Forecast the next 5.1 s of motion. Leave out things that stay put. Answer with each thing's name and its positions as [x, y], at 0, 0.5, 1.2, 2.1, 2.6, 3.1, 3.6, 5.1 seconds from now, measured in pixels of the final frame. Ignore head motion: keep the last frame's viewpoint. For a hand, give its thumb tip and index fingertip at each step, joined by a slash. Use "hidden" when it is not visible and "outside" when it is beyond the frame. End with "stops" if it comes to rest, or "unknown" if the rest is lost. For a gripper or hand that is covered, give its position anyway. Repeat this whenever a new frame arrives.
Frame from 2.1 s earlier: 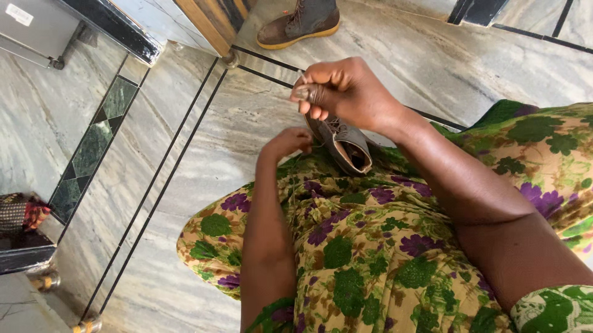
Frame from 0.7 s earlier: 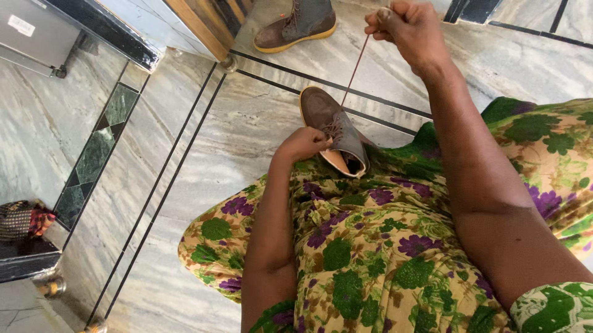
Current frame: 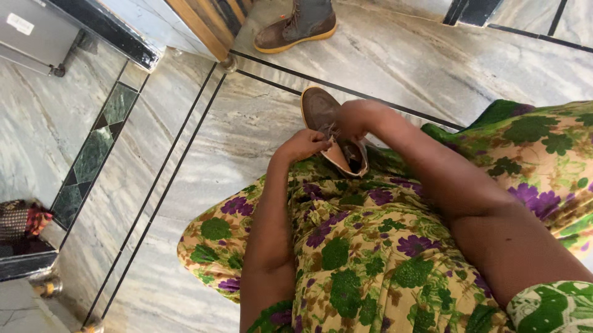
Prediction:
brown shoelace: [331, 132] [308, 138] [271, 126] [344, 124] [340, 121] [339, 122] [339, 121] [355, 96]
left hand: [331, 142]/[322, 151] [268, 144]/[270, 140] [166, 107]/[171, 103] [345, 123]/[345, 122] [342, 137]/[339, 138] [343, 137]/[340, 137] [344, 135]/[340, 136] [324, 108]/[324, 103]
right hand: [348, 139]/[351, 135] [362, 127]/[363, 127] [359, 126]/[357, 126] [357, 127]/[353, 127] [355, 127]/[352, 129] [355, 129]/[353, 130] [353, 127]/[352, 129] [377, 30]/[372, 36]

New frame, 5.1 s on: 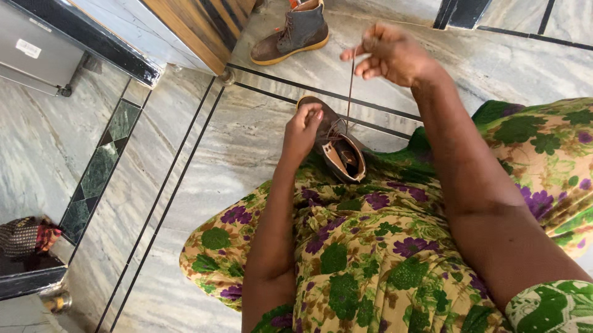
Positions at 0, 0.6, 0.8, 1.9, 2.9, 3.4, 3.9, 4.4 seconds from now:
brown shoelace: [349, 100] [371, 94] [374, 93] [325, 118] [342, 131] [331, 144] stops
left hand: [320, 113]/[320, 108] [340, 129]/[334, 130] [335, 128]/[331, 131] [333, 148]/[329, 146] [336, 151]/[335, 151] [331, 152]/[329, 152] [331, 152]/[330, 153] [328, 151]/[330, 147]
right hand: [366, 37]/[362, 43] outside/[465, 12] outside/[460, 14] outside [303, 48]/[305, 53] [330, 142]/[334, 143] [339, 149]/[339, 145] [337, 149]/[342, 145]

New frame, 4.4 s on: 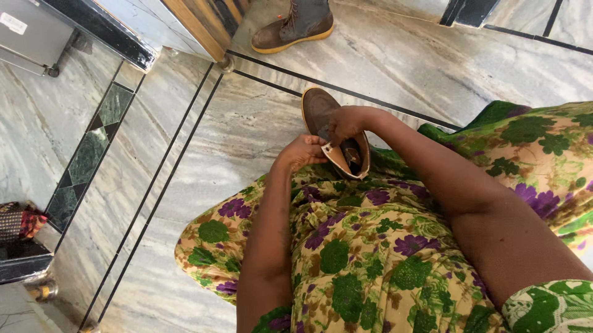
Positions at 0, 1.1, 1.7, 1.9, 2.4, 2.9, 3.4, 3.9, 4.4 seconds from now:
brown shoelace: [328, 144] [271, 137] [333, 129] [330, 128] [311, 131] [292, 133] [344, 131] stops
left hand: [327, 148]/[329, 144] [161, 113]/[160, 112] [290, 106]/[286, 92] [322, 110]/[323, 94] [263, 99]/[273, 97] [232, 99]/[237, 95] [344, 137]/[343, 133] [344, 139]/[342, 135] [343, 138]/[339, 137]
right hand: [336, 146]/[341, 142] [352, 127]/[352, 117] [330, 101]/[328, 98] [318, 99]/[316, 99] [338, 150]/[324, 130] [351, 134]/[355, 133] [357, 130]/[353, 133] [351, 129]/[352, 133] [351, 129]/[351, 133]

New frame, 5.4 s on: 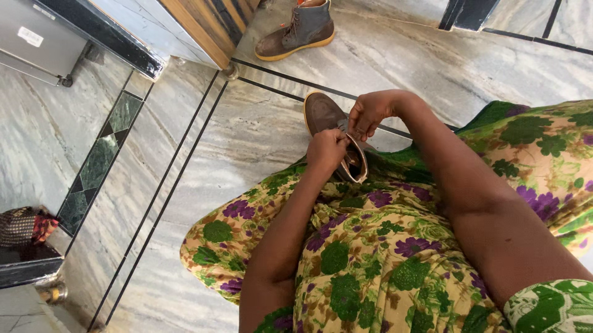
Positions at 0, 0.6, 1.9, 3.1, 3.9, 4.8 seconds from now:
brown and grey ankle boot: [335, 129] [339, 137] [346, 133] [334, 136] [335, 139] [334, 144]
brown shoelace: [347, 132] [344, 127] [378, 83] [349, 105] [335, 141] [312, 153]
left hand: [348, 139]/[346, 142] [337, 129]/[334, 124] [333, 143]/[326, 140] [310, 114]/[309, 115] [326, 149]/[322, 151] [317, 148]/[323, 146]
right hand: [359, 134]/[353, 135] [358, 118]/[354, 118] outside/[423, 10] [352, 31]/[348, 33] [334, 133]/[329, 128] [326, 151]/[334, 146]

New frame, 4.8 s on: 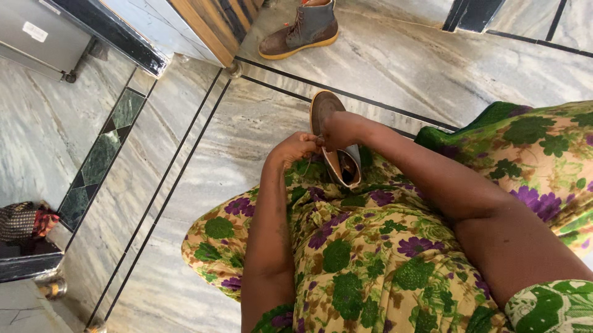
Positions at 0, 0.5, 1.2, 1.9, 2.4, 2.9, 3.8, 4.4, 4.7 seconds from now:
brown and grey ankle boot: [335, 143] [335, 144] [336, 142] [336, 142] [336, 142] [336, 142] [341, 142] [344, 96] [311, 99]
brown shoelace: [313, 153] [313, 151] [316, 146] [310, 131] [318, 128] [323, 124] [313, 87] [349, 82] [308, 108]
left hand: [319, 147]/[324, 146] [320, 153]/[318, 154] [303, 143]/[300, 148] [287, 116]/[291, 122] [284, 99]/[282, 100] [317, 120]/[313, 117] [326, 138]/[328, 132] [296, 121]/[301, 110] [291, 127]/[292, 119]
right hand: [328, 150]/[335, 145] [326, 150]/[329, 147] [323, 138]/[322, 135] [312, 107]/[308, 112] [306, 114]/[304, 120] [314, 103]/[307, 100] [321, 93]/[314, 91] [390, 37]/[372, 39] [358, 69]/[346, 71]

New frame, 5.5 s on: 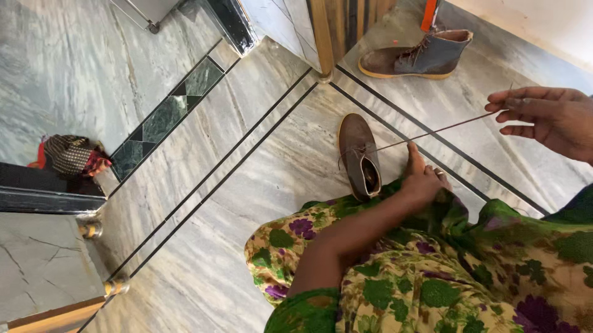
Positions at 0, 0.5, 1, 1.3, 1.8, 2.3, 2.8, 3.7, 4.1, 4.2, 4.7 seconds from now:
brown and grey ankle boot: [359, 154] [359, 154] [359, 154] [359, 154] [359, 154] [359, 154] [359, 154] [359, 154] [359, 154] [359, 154] [370, 124]
brown shoelace: [426, 135] [418, 126] [394, 142] stops
left hand: [438, 157]/[429, 151] [443, 141]/[434, 135] [467, 158]/[453, 141] [439, 142]/[439, 136] [421, 186]/[428, 183] [422, 159]/[428, 147] [417, 145]/[407, 138] [419, 182]/[423, 158] [396, 193]/[397, 185] [397, 195]/[397, 187] [386, 146]/[383, 128]
right hand: [511, 100]/[494, 101] [490, 106]/[471, 104] [507, 206]/[513, 207] [542, 162]/[547, 160] [575, 143]/[576, 138] outside [539, 173]/[556, 166] [512, 179]/[512, 171] [511, 178]/[513, 168] [510, 178]/[517, 169] [490, 192]/[483, 183]

